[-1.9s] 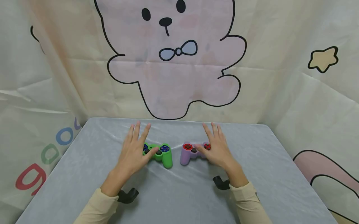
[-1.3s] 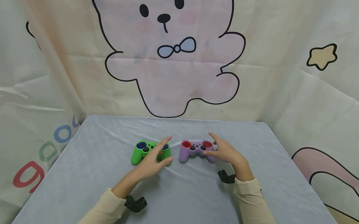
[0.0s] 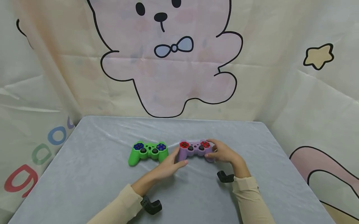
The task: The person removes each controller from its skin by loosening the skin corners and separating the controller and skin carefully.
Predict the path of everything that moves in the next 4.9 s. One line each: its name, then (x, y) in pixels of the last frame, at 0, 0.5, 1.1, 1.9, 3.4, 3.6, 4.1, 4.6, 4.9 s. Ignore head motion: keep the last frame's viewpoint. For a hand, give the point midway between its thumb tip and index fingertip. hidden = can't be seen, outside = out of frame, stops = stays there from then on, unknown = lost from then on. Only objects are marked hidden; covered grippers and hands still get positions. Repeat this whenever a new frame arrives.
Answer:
red game controller: (196, 148) (195, 148) (196, 147) (196, 148) (200, 158) (200, 159) (201, 162) stops
translucent purple controller skin: (196, 149) (195, 149) (196, 148) (196, 150) (200, 160) (200, 161) (201, 164) stops
left hand: (186, 152) (186, 147) (184, 147) (187, 146) (194, 151) (195, 154) (193, 162) stops
right hand: (208, 148) (208, 147) (209, 145) (209, 145) (213, 160) (213, 161) stops

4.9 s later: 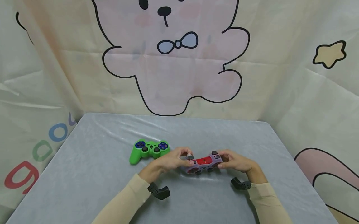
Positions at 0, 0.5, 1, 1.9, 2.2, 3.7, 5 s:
red game controller: (204, 163) (205, 162) (204, 158) (202, 154) (202, 153) (201, 150) (201, 150)
translucent purple controller skin: (204, 166) (205, 165) (204, 160) (202, 155) (202, 154) (202, 151) (204, 151)
left hand: (194, 162) (195, 162) (195, 158) (191, 150) (190, 151) (195, 152) (197, 159)
right hand: (216, 164) (218, 165) (217, 161) (215, 156) (214, 154) (209, 157) (208, 157)

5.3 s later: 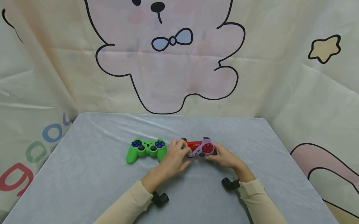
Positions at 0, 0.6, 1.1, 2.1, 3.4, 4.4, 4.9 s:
red game controller: (198, 148) (197, 148) (197, 151) (197, 158) (197, 158) (197, 158) (197, 154)
translucent purple controller skin: (201, 149) (197, 150) (197, 153) (197, 161) (197, 161) (197, 161) (197, 156)
left hand: (193, 159) (189, 147) (185, 151) (186, 154) stops
right hand: (205, 155) (206, 152) (209, 145) (212, 156) (215, 156) stops

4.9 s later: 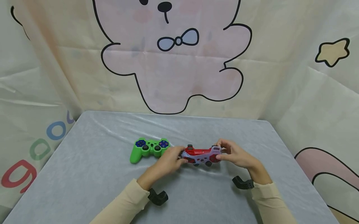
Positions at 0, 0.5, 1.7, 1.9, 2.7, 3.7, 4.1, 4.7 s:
red game controller: (201, 156) (200, 151) (201, 151) stops
right hand: (220, 155) (221, 150) (219, 158) (219, 157) (218, 155) (211, 152) (210, 158) (210, 161)

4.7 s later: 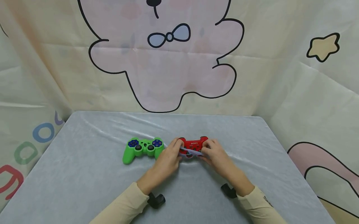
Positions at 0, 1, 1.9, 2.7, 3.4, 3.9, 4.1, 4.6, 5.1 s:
red game controller: (194, 146) (195, 145) (196, 147) (196, 143) stops
translucent purple controller skin: (193, 152) (195, 148) (196, 150) (196, 147) stops
right hand: (204, 159) (209, 148) (209, 152) (208, 149) (208, 150) (210, 151) stops

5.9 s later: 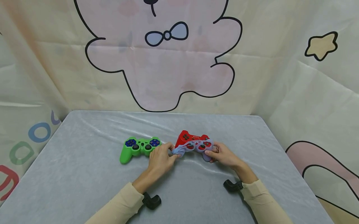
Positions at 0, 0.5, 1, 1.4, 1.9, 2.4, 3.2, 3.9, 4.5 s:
translucent purple controller skin: (195, 147) (195, 147) (195, 150) (194, 152) (194, 152) stops
left hand: (180, 156) (178, 156) (186, 157) (178, 146) (178, 146) (180, 150) stops

